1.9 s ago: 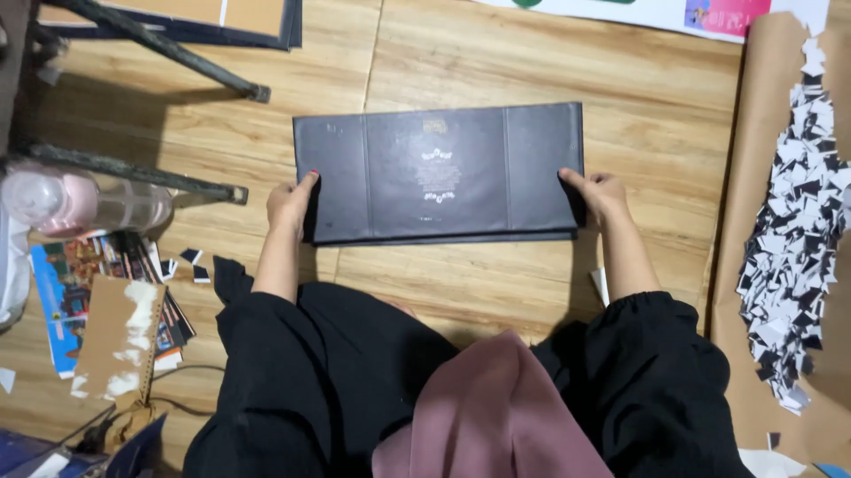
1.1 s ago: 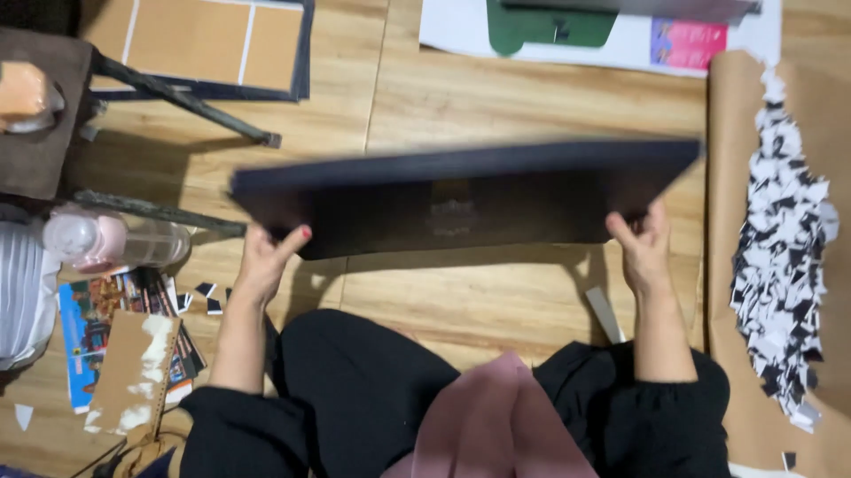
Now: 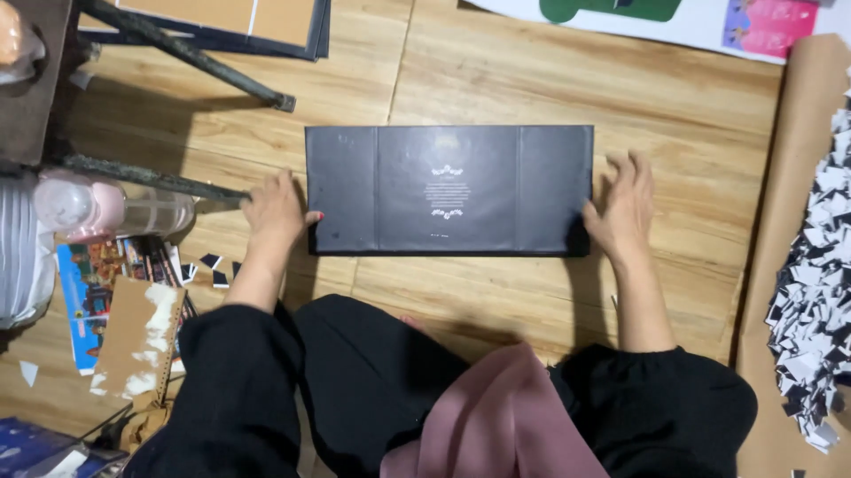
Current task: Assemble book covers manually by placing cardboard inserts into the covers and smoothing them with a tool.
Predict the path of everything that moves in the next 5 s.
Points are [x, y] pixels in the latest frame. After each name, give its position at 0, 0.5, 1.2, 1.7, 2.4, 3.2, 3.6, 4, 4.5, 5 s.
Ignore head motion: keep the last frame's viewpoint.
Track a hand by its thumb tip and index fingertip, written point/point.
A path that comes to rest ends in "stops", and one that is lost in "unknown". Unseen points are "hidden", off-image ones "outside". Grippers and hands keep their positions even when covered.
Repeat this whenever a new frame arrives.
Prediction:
small bunch of cardboard-lined black covers: [206, 20] outside outside outside [532, 105] outside outside outside [474, 448] [474, 427]
left hand: [324, 215]/[286, 179] [326, 85]/[296, 22] [277, 19]/outside [275, 1]/outside [527, 232]/[566, 148] [572, 240]/[549, 205] [445, 251]/[427, 220] [318, 282]/[300, 257] [321, 287]/[315, 256] [308, 242]/[301, 228]
right hand: [588, 205]/[612, 159] [486, 190]/[507, 146] [491, 186]/[507, 143] [492, 181]/[506, 140] [598, 154]/[589, 152] unknown

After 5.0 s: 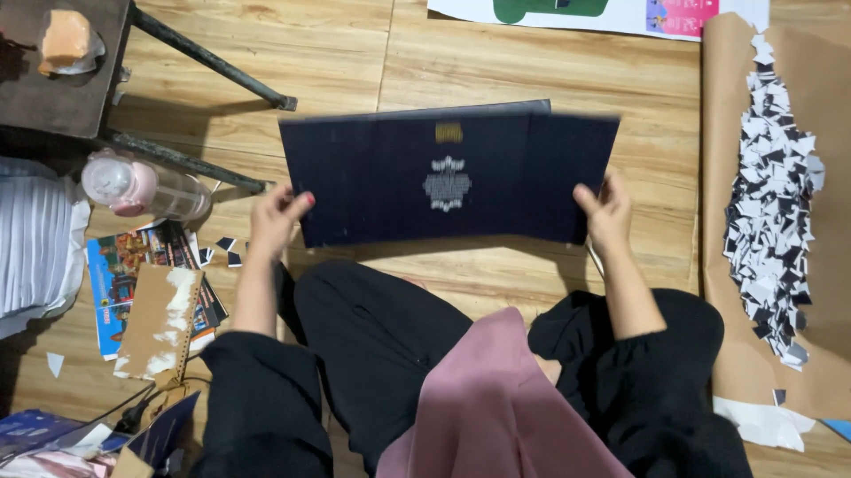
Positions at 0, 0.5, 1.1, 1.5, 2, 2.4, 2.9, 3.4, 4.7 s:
stack of black book covers: [432, 110] [432, 110] [432, 110] [432, 110] [432, 110] [441, 56] [447, 113] [479, 123] outside
small bunch of cardboard-lined black covers: [447, 179] [439, 168] [443, 168] [439, 165] [439, 160] [443, 157] [440, 165] [464, 175] hidden
left hand: [313, 197]/[306, 187] [323, 186]/[308, 177] [327, 189]/[314, 184] [362, 188]/[314, 140] [400, 224]/[408, 143] [333, 154]/[308, 156] [335, 163]/[313, 174] [367, 147]/[341, 156] [413, 145]/[372, 123]
right hand: [574, 186]/[591, 166] [546, 158]/[562, 140] [549, 160]/[567, 144] [549, 142]/[566, 118] [412, 132]/[418, 111] [565, 127]/[580, 127] [550, 149]/[561, 163] [567, 168]/[580, 174] [391, 20]/[421, 31]

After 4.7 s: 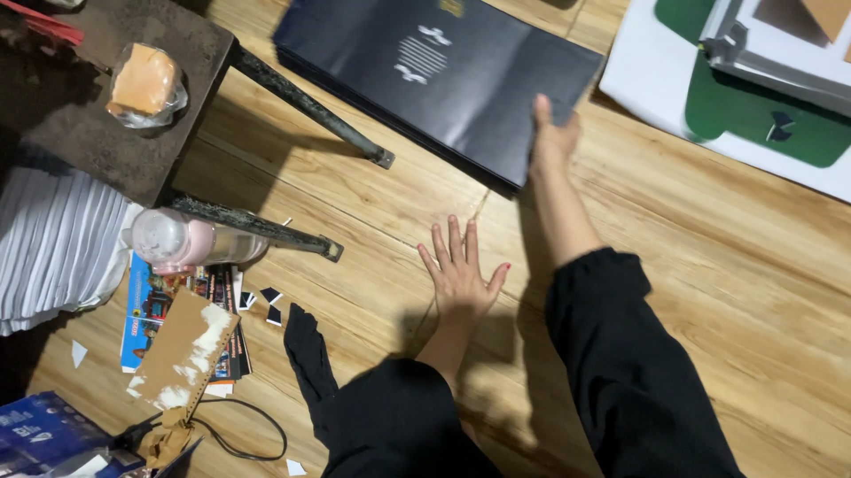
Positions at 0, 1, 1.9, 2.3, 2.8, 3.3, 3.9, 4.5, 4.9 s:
stack of black book covers: [432, 66] [339, 54] stops
black book cover with glue smudge: [428, 58] [347, 64] [347, 64] [347, 64] [350, 40] [345, 35] [464, 143] [649, 414] [646, 383]
white smoothing tool: hidden outside [730, 437] [680, 391] [673, 382] [667, 373] [665, 380] outside outside
left hand: [513, 266]/[473, 223] [503, 270]/[470, 228] [469, 265]/[442, 227] [452, 163]/[427, 114] [438, 148]/[431, 133] [438, 136]/[411, 103] [521, 220]/[533, 198] [656, 446]/[649, 386] [623, 410]/[622, 350]
right hand: [537, 89]/[566, 103] outside/[704, 464] [695, 420]/[714, 405] [659, 385]/[695, 368] [657, 380]/[694, 363] [646, 375]/[683, 357] [655, 382]/[675, 375] outside [651, 401]/[703, 382]

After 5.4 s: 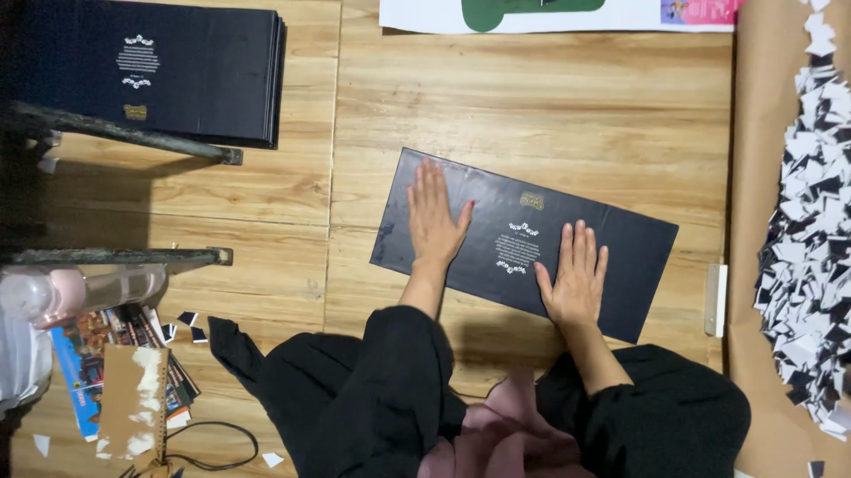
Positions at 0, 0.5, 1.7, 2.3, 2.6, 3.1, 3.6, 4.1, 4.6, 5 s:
black cloth: [234, 351] [234, 351] [256, 344] [460, 163] [428, 139] [381, 229] [419, 190] [588, 196] [400, 189] [559, 274]
left hand: [474, 202]/[441, 164] [436, 230]/[391, 208] [224, 346]/[235, 332] [488, 208]/[470, 168] [453, 177]/[435, 141] [423, 248]/[383, 229] [469, 225]/[436, 196] [586, 249]/[600, 213] [433, 233]/[419, 196] [559, 333]/[571, 304]
right hand: [535, 263]/[568, 226] [537, 261]/[569, 224] [538, 262]/[568, 227] [540, 264]/[572, 227] [538, 260]/[570, 223] [537, 266]/[569, 229] [538, 265]/[572, 227] [585, 268]/[612, 234] [584, 257]/[619, 234] [601, 264]/[623, 238]

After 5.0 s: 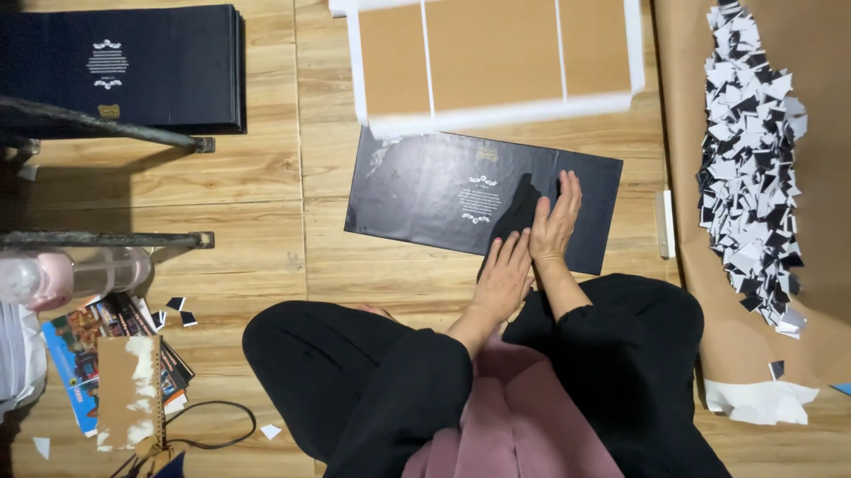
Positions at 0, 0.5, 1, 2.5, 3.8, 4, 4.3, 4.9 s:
black book cover with glue smudge: [481, 198] [484, 202] [466, 203] [168, 71] [105, 67] stops
black cloth: [516, 219] [169, 338] [242, 255] [242, 255] [242, 255] [225, 269] [210, 304] [191, 306]
white-edged cover with cardboard panels: [495, 56] [495, 56] [495, 56] [495, 56] [484, 76] [476, 98] [446, 170] [447, 184]
left hand: [524, 275]/[530, 245] [235, 322]/[225, 315] [358, 229]/[327, 220] [283, 243]/[242, 213] [287, 250]/[244, 219] [261, 265]/[253, 252] [214, 253]/[193, 264] [414, 166]/[413, 117]
right hand: [548, 199]/[565, 174] [580, 215]/[620, 212] [565, 225]/[605, 217] [285, 48]/[297, 24] [488, 51]/[494, 33] [479, 113]/[490, 82] [450, 185]/[459, 148] [466, 158]/[461, 112]

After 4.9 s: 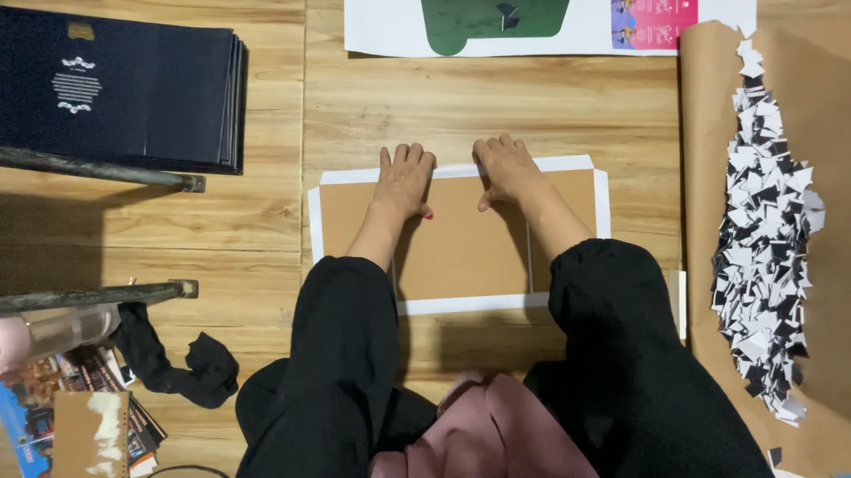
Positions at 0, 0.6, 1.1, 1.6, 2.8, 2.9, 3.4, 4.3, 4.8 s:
white smoothing tool: [678, 303] [678, 303] [678, 303] [678, 303] [678, 303] [678, 303] [572, 226] [482, 214] [414, 120]
white-edged cover with cardboard panels: [460, 236] [461, 242] [458, 242] [462, 240] [414, 206] [414, 206] [412, 211] [412, 222] [409, 222]
left hand: [427, 216]/[430, 165] [425, 222]/[433, 187] [361, 211]/[358, 172] [388, 232]/[405, 177] [420, 243]/[454, 165] [418, 247]/[454, 166] [418, 249]/[465, 180] [422, 253]/[452, 178] [425, 249]/[445, 177]
right hand: [482, 211]/[481, 163] [492, 215]/[482, 183] [523, 214]/[526, 170] [523, 212]/[510, 173] [484, 286]/[514, 250] [510, 278]/[526, 257] [582, 240]/[583, 227] [500, 225]/[489, 215] [429, 133]/[427, 120]

